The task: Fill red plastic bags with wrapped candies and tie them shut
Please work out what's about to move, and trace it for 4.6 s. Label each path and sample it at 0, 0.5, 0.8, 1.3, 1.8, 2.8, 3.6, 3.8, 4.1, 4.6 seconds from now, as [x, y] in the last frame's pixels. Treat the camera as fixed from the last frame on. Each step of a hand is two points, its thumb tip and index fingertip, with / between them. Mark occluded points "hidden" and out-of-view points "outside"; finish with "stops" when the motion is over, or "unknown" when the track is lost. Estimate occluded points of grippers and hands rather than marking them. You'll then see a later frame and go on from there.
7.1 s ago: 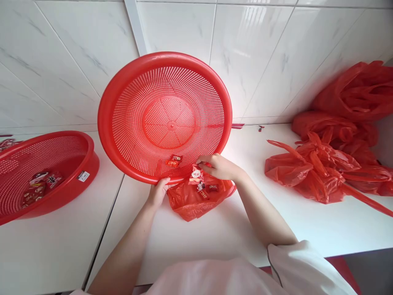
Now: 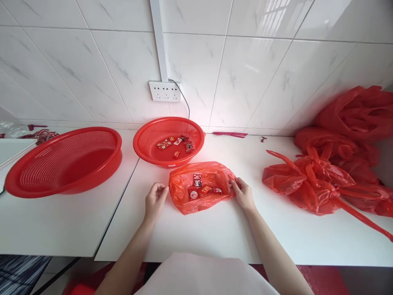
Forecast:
red plastic bag: [201, 188] [202, 189] [202, 189] [202, 188] [198, 179] [186, 191] [177, 185] [177, 177] [187, 180] [191, 184]
left hand: [168, 187]/[167, 189] [173, 190]/[173, 193] [178, 193]/[174, 196] [177, 190]/[173, 194] [157, 172]/[151, 179] [193, 176]/[178, 190] [176, 148]/[188, 149] [182, 156]/[188, 155] [185, 174]/[189, 175] [176, 160]/[188, 157]
right hand: [232, 180]/[231, 184] [231, 181]/[233, 189] [230, 182]/[234, 190] [228, 180]/[233, 186] [259, 151]/[257, 152] [197, 174]/[190, 172] [199, 166]/[192, 151] [191, 170]/[189, 160] [198, 156]/[189, 146] [207, 157]/[199, 154]

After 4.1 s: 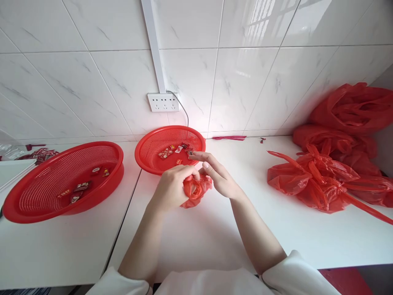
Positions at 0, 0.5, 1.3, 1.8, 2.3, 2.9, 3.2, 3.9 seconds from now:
red plastic bag: [195, 188] [198, 192] [225, 195] [249, 191] [334, 166] [335, 160] stops
bundle of red plastic bags: [352, 109] [352, 109] [352, 109] [352, 109] [352, 109] [352, 109] [348, 100] [337, 97]
left hand: [193, 184]/[198, 184] [183, 170]/[195, 165] [191, 194]/[197, 190] [189, 199]/[191, 200] [189, 205]/[190, 206] [188, 202]/[190, 203] stops
right hand: [205, 164]/[195, 154] [213, 164]/[204, 162] [249, 174]/[243, 174] [265, 188]/[261, 189] [344, 155]/[354, 159] [324, 125]/[332, 122] [324, 111]/[328, 114] [306, 102]/[308, 101]

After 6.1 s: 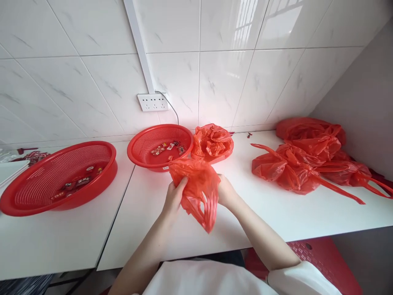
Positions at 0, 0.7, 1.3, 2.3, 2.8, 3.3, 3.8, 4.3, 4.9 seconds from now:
red plastic colander basket with white label: [160, 147] [160, 147] [160, 147] [160, 147] [160, 147] [160, 147] [159, 148] [164, 130] [176, 133]
red plastic bag: [198, 188] [199, 199] [195, 202] [202, 194] [194, 198] [190, 192] [184, 184] stops
left hand: [189, 178]/[192, 175] [187, 211]/[182, 193] [184, 223]/[189, 216] [186, 205]/[182, 213] [180, 210]/[180, 190] [165, 178]/[165, 180] [153, 171]/[158, 172] [164, 173]/[164, 166] [171, 175]/[175, 170]
right hand: [204, 186]/[201, 184] [207, 201]/[205, 208] [207, 200]/[211, 173] [236, 178]/[236, 190] [191, 203]/[190, 203] unknown

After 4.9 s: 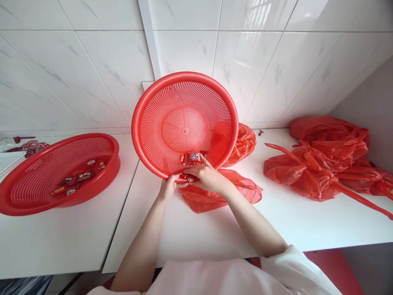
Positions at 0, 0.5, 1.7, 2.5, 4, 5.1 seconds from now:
red plastic colander basket with white label: [185, 128] [182, 128] [189, 128] [188, 127] [200, 131] [196, 127]
left hand: [180, 174]/[183, 169] [180, 174]/[179, 167] [182, 175]/[183, 168] [181, 174]/[181, 168] [188, 177]/[188, 168] [186, 176]/[186, 167]
right hand: [189, 181]/[182, 173] [207, 168]/[203, 168] [192, 183]/[188, 166] [203, 173]/[199, 176] [194, 172]/[192, 159] [206, 168]/[197, 162]

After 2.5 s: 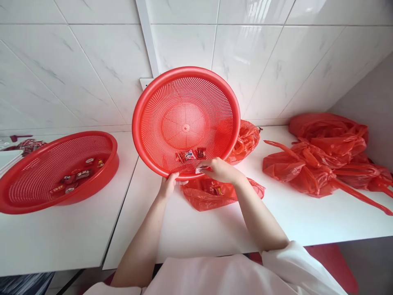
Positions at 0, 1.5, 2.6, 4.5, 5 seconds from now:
red plastic colander basket: [60, 172] [60, 172] [60, 172] hidden [163, 144]
red plastic colander basket with white label: [186, 125] [198, 128] [195, 124] outside [41, 224]
right hand: [202, 170]/[197, 174] [193, 169]/[191, 157] [204, 165]/[196, 159] [148, 215]/[148, 195] [109, 212]/[108, 199]

